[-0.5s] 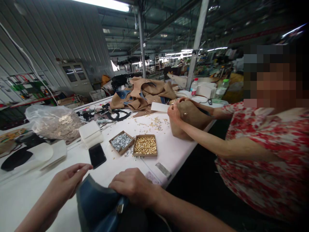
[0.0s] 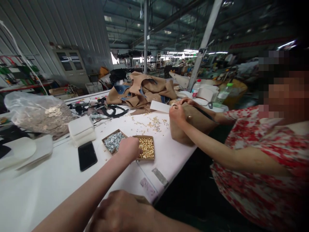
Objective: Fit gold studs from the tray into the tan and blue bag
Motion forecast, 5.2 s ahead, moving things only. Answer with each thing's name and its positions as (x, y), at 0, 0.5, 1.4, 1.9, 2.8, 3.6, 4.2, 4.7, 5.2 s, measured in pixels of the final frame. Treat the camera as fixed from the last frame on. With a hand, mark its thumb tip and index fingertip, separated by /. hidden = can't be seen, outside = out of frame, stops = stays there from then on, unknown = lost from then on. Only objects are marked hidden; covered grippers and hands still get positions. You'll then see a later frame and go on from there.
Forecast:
tan and blue bag: (138, 205) (136, 204) outside outside outside outside outside outside outside
left hand: (141, 150)/(136, 149) (139, 150)/(136, 152) (95, 224)/outside outside outside/(95, 230) outside/(113, 226) outside outside outside
right hand: outside/(95, 231) (97, 228)/(100, 228) outside outside outside outside outside outside outside

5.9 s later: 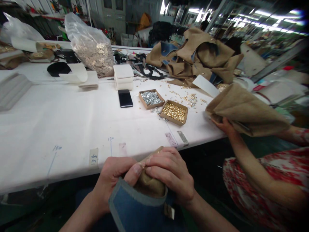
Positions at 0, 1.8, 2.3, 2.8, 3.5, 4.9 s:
tan and blue bag: (141, 203) (146, 141) (146, 141) (146, 141) (146, 141) (149, 157)
left hand: (141, 164)/(132, 185) (83, 151)/(83, 147) unknown
right hand: (153, 173)/(148, 170) (160, 80)/(158, 64) unknown

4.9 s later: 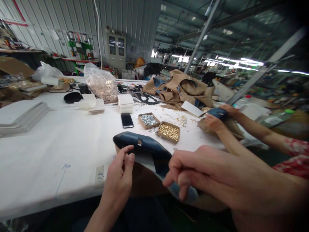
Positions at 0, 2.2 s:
tan and blue bag: (151, 168) (144, 170)
left hand: (134, 154)/(132, 147) (193, 165)/(181, 158)

